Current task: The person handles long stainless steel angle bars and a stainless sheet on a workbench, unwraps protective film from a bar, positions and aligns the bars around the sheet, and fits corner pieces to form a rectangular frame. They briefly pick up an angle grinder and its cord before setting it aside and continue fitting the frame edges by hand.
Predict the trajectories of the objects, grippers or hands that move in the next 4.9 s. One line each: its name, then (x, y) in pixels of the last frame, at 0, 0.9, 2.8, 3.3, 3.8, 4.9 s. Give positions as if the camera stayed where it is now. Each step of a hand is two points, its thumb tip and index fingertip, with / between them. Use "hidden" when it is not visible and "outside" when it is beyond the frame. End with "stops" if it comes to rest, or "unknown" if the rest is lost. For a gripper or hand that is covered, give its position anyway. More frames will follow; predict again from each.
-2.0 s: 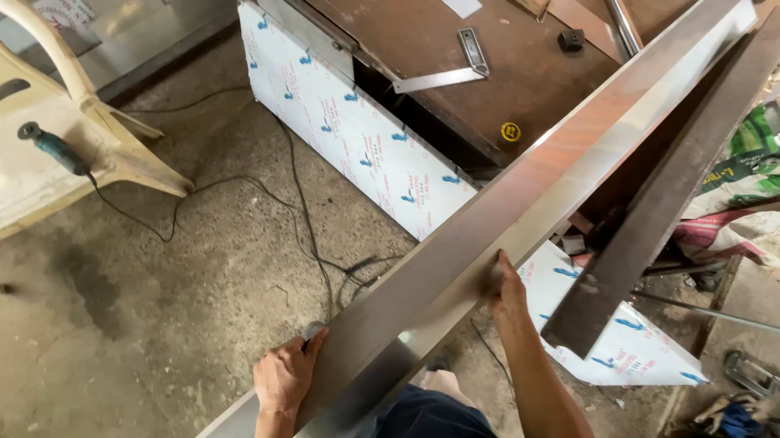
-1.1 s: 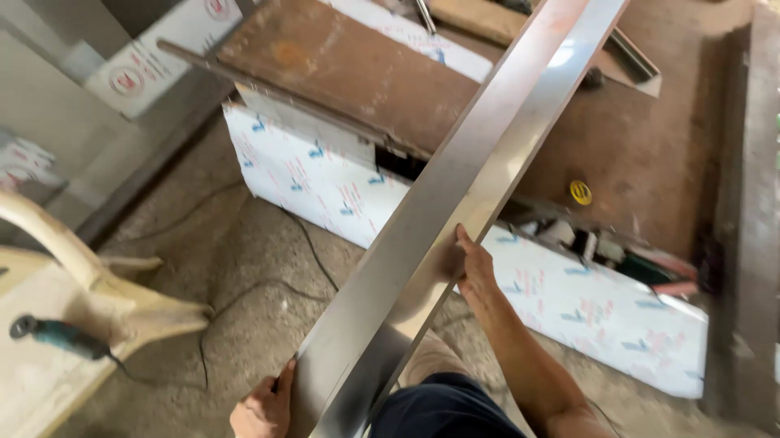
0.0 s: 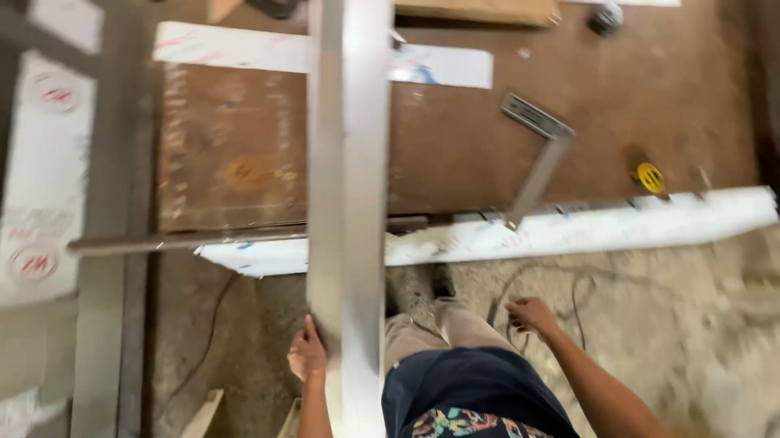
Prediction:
long shiny stainless steel channel bar: (347, 207) (325, 78) stops
yellow tape measure: (650, 178) (650, 178) (459, 278) (481, 285) (484, 291) (439, 298)
left hand: (309, 320)/(312, 342) (557, 216)/(554, 201) unknown
right hand: (504, 304)/(508, 313) (553, 338)/(546, 342) (504, 347)/(503, 338) (531, 368)/(529, 357) (579, 383)/(575, 379) outside/(760, 378)

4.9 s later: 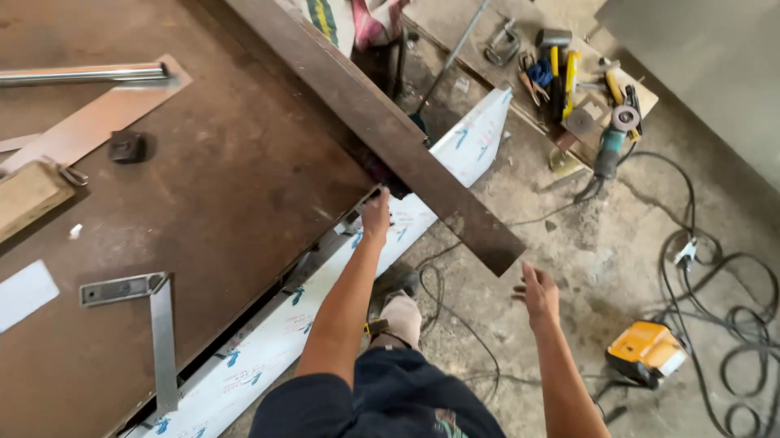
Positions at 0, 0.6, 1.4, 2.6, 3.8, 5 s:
long dark rusty steel bar: (335, 97) (335, 97) (279, 76) (312, 40) (325, 62) (337, 85)
purple-handled power tool: (378, 170) (397, 84) (557, 18) (568, 36) stops
left hand: (385, 193)/(389, 208) (412, 94)/(402, 114) (441, 196)/(421, 195) (470, 158)/(469, 186) (497, 136)/(500, 155) (501, 105)/(509, 118)
right hand: (528, 267)/(525, 271) (493, 86)/(491, 95) (547, 4)/(546, 11) (496, 175)/(507, 180) (505, 139)/(510, 145) (532, 105)/(544, 111)

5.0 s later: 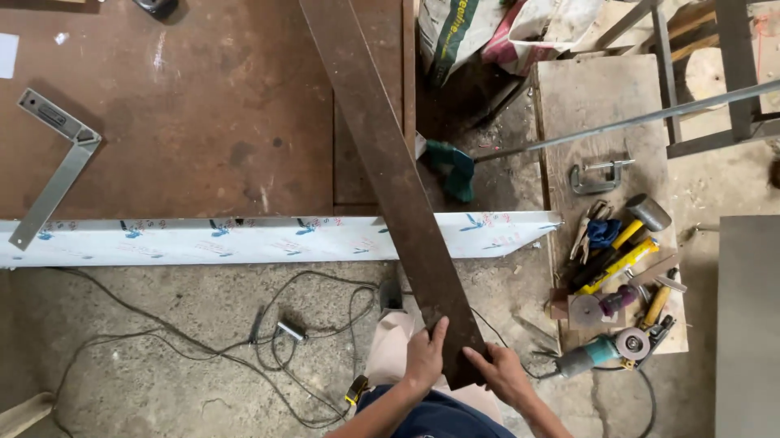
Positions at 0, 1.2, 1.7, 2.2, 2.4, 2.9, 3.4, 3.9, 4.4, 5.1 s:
long dark rusty steel bar: (372, 134) (384, 141) (398, 96) (377, 47) (387, 34) (384, 22) (379, 24) (383, 8) (374, 8) (369, 3)
teal broom with metal handle: (597, 130) (581, 174) (641, 137) outside outside outside outside outside outside outside
left hand: (442, 323)/(444, 334) (467, 292)/(411, 291) (433, 182)/(381, 168) (413, 115)/(355, 103) (418, 122)/(365, 104) (419, 112)/(366, 97) (418, 112)/(362, 98) (426, 116)/(371, 108) (419, 110)/(363, 104) (419, 106)/(363, 102)
right hand: (468, 352)/(474, 365) (636, 179)/(644, 183) outside unknown

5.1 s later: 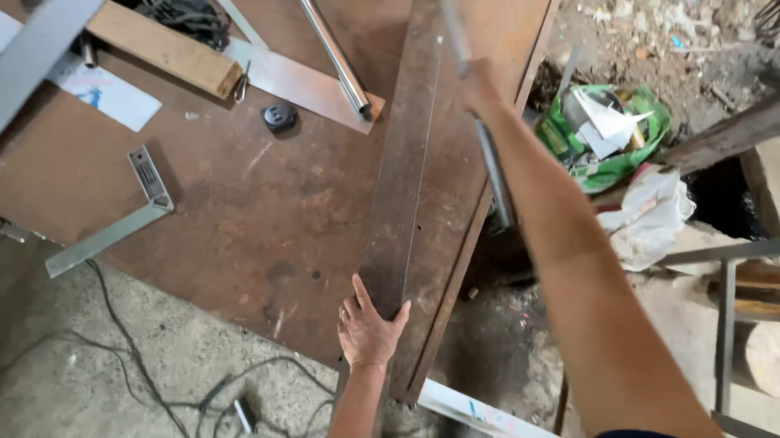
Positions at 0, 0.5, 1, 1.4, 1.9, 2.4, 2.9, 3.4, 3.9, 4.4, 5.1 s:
long dark rusty steel bar: (402, 183) (398, 191) (400, 187) (398, 188) (393, 200) (399, 195) (396, 200) (399, 200) (404, 208) (410, 222) (386, 261)
teal broom with metal handle: (457, 43) (518, 86) (566, 117) (584, 167) (599, 166) (570, 115) (584, 153) (532, 106) (603, 178) (745, 279) (587, 374)
left hand: (407, 305)/(351, 275) (403, 298)/(349, 268) (403, 300)/(349, 267) (402, 299)/(349, 267) (398, 301)/(343, 271) (398, 311)/(345, 278) (397, 307)/(344, 274) (405, 309)/(351, 277) (406, 313)/(354, 279) (412, 322)/(361, 285) (400, 324)/(343, 295)
right hand: (459, 81)/(464, 82) (532, 149)/(532, 158) (574, 198)/(586, 168) (596, 254)/(591, 237) (620, 246)/(620, 218) (582, 161)/(585, 154) (583, 215)/(598, 198) (522, 147)/(526, 144) (597, 250)/(599, 229) (763, 422)/outside outside

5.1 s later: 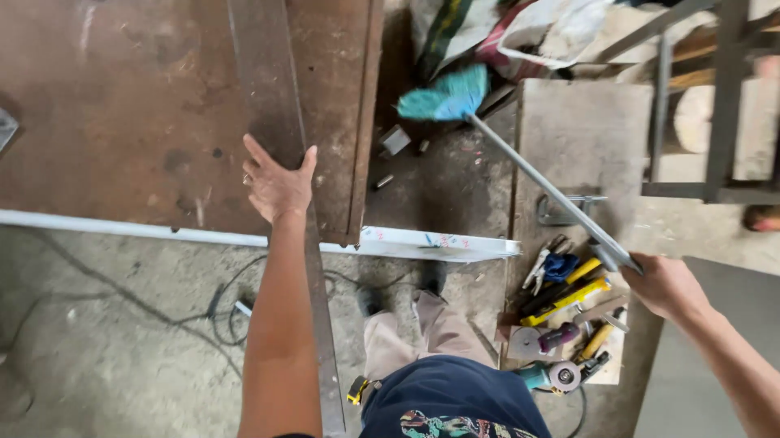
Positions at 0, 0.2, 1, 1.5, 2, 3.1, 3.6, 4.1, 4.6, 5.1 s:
long dark rusty steel bar: (271, 85) (256, 88) (248, 54) (260, 144) (319, 164) (377, 60) outside outside outside outside
teal broom with metal handle: (530, 173) (494, 207) (530, 198) stops
left hand: (313, 152)/(240, 137) (305, 147)/(228, 131) (293, 137)/(214, 120) (260, 344)/(267, 334) (375, 360)/(384, 342) outside/(332, 31) outside outside outside outside
right hand: (618, 269)/(621, 259) (578, 244)/(581, 239) (379, 315)/(379, 296) (270, 375)/(277, 371) (389, 369)/(402, 366) unknown

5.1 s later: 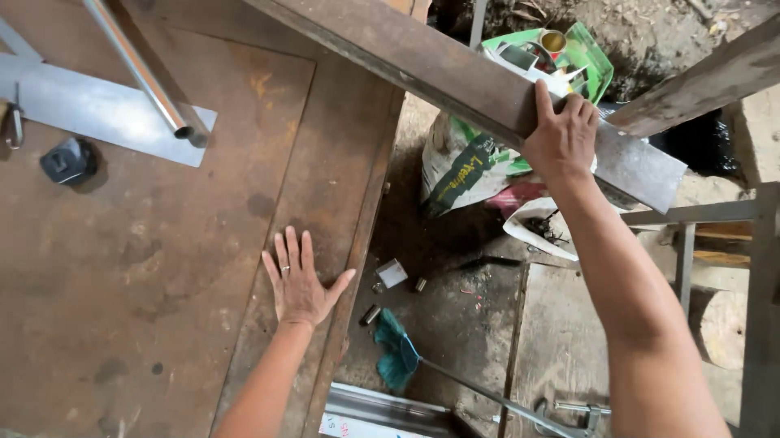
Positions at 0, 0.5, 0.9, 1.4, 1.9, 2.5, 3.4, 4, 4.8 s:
long dark rusty steel bar: (427, 61) (428, 41) (430, 25) (432, 3) (432, 3) (432, 3) (432, 3) (432, 3) hidden
shiny round steel tube: (136, 66) (136, 66) (136, 66) (136, 66) (185, 87) (142, 92) stops
left hand: (350, 267)/(299, 225) (350, 267)/(296, 222) (370, 254)/(320, 207) (313, 245)/(293, 221) (205, 241)/(160, 223) (205, 247)/(161, 225) outside outside outside

